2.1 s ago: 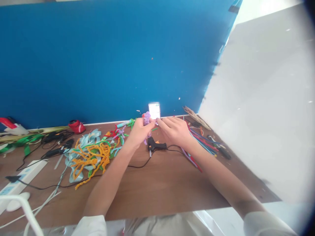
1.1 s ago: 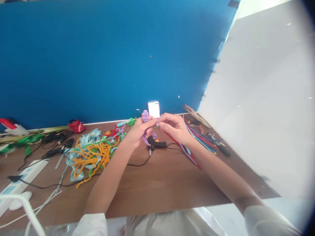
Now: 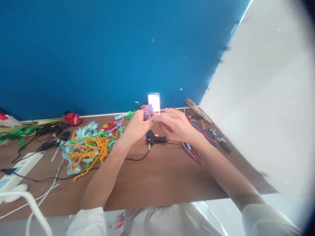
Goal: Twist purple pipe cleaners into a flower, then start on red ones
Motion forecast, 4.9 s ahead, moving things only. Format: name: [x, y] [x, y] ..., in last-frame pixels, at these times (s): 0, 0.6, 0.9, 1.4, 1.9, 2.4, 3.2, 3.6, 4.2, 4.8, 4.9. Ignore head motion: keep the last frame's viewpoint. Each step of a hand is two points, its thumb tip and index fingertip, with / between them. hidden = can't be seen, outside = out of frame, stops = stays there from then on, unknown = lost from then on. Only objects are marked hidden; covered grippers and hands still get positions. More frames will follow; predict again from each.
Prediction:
purple pipe cleaner flower: [149, 114] [147, 115] [147, 115] [146, 116] [147, 117] [145, 115] [133, 110] [132, 111] [137, 112] stops
left hand: [162, 117]/[154, 123] [159, 116]/[156, 122] [160, 117]/[157, 123] [160, 118]/[156, 123] [156, 119]/[151, 126] [159, 114]/[156, 121] [143, 100]/[143, 109] stops
right hand: [162, 121]/[154, 124] [161, 112]/[164, 124] [160, 118]/[168, 123] [160, 119]/[167, 124] [158, 125]/[167, 130] [159, 114]/[166, 124] [151, 132]/[154, 134] [149, 129]/[152, 141] [147, 132]/[155, 140] [147, 132]/[158, 139] [147, 133]/[158, 140]

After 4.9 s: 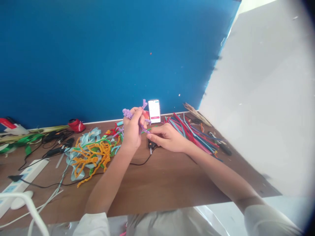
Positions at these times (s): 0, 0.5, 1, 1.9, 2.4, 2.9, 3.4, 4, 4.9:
purple pipe cleaner flower: [136, 118] [133, 118] [133, 117] [147, 121] [149, 123] [146, 122] [150, 123] [148, 121] [146, 118]
left hand: [144, 107]/[142, 115] [139, 106]/[138, 113] [140, 106]/[140, 113] [156, 115]/[157, 120] [157, 120]/[159, 120] [158, 117]/[155, 125] [160, 119]/[158, 124] [157, 118]/[155, 124] [153, 118]/[151, 124]
right hand: [148, 136]/[158, 143] [146, 134]/[150, 143] [147, 137]/[153, 145] [160, 113]/[159, 126] [160, 119]/[166, 125] [159, 120]/[166, 127] [160, 123]/[165, 129] [156, 122]/[159, 130] [156, 121]/[159, 131]

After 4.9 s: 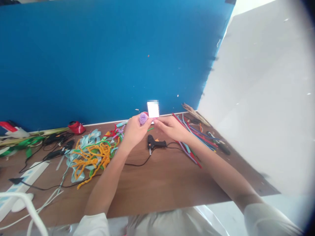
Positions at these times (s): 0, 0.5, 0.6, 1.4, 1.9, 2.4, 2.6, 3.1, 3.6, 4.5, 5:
purple pipe cleaner flower: [144, 119] [147, 121] [146, 121] [151, 116] [154, 118] [164, 120] [164, 122] [160, 123] [153, 125] [161, 120] [159, 123]
left hand: [152, 119]/[149, 125] [154, 123]/[149, 129] [154, 122]/[152, 125] [148, 116]/[147, 128] [152, 118]/[151, 123] [158, 126]/[159, 122] [155, 125]/[159, 124] [155, 120]/[151, 127] [155, 119]/[149, 126] [158, 121]/[153, 126] [158, 122]/[153, 130]
right hand: [154, 122]/[157, 131] [154, 128]/[163, 133] [156, 126]/[163, 132] [164, 116]/[169, 123] [162, 110]/[161, 116] [160, 116]/[165, 120] [158, 118]/[163, 124] [155, 118]/[160, 125] [157, 126]/[156, 130] [156, 117]/[159, 125] [157, 118]/[161, 129]

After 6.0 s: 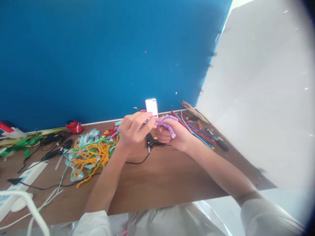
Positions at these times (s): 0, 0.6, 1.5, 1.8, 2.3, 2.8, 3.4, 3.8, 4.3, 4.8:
purple pipe cleaner flower: [162, 123] [159, 121] [159, 122] [159, 121] [160, 122] [160, 125] [155, 130] [156, 126] [156, 123] [157, 123]
left hand: [153, 122]/[157, 120] [147, 121]/[155, 121] [148, 121]/[151, 119] [149, 120]/[154, 121] [149, 118]/[148, 115] [158, 118]/[151, 124] [149, 116]/[151, 110] [151, 113]/[148, 129] [156, 120]/[147, 130] [156, 121]/[151, 129]
right hand: [155, 121]/[161, 130] [156, 119]/[162, 126] [156, 120]/[162, 126] [157, 120]/[161, 127] [156, 120]/[159, 127] [154, 122]/[159, 130] [149, 124]/[160, 134] [152, 120]/[161, 132] [155, 117]/[161, 130] [155, 117]/[160, 128]

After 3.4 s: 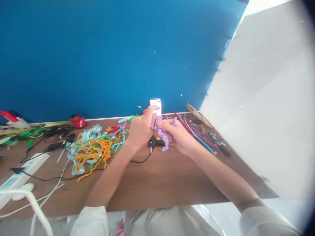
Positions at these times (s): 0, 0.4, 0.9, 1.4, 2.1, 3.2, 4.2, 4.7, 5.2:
purple pipe cleaner flower: [161, 129] [163, 126] [163, 123] [163, 122] [168, 116] [165, 120] [166, 134] [167, 116] [167, 118]
left hand: [155, 115]/[157, 109] [159, 112]/[154, 128] [163, 119]/[153, 129] [162, 120]/[156, 128] [165, 123]/[164, 119] [161, 122]/[160, 126] [169, 118]/[164, 130] [161, 119]/[158, 122] [165, 114]/[160, 127]
right hand: [156, 123]/[166, 133] [160, 119]/[168, 132] [163, 117]/[167, 130] [163, 116]/[166, 127] [168, 112]/[173, 124] [164, 115]/[170, 129] [171, 129]/[163, 129] [166, 116]/[165, 120] [166, 121]/[163, 127]

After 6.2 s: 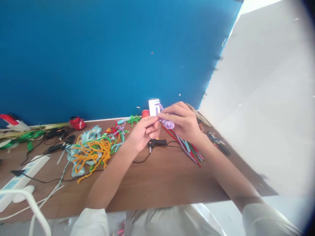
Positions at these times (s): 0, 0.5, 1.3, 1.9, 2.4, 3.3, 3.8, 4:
left hand: [160, 116]/[156, 128] [163, 119]/[158, 130] [162, 121]/[161, 121] [161, 119]/[159, 120] [161, 120]/[159, 124] [159, 113]/[153, 121] [160, 118]/[158, 121] [158, 116]/[156, 122]
right hand: [164, 120]/[157, 118] [175, 110]/[164, 110] [163, 119]/[164, 127] [161, 117]/[163, 127] [162, 121]/[164, 128] [164, 118]/[159, 119] [162, 118]/[162, 113] [162, 120]/[164, 112]

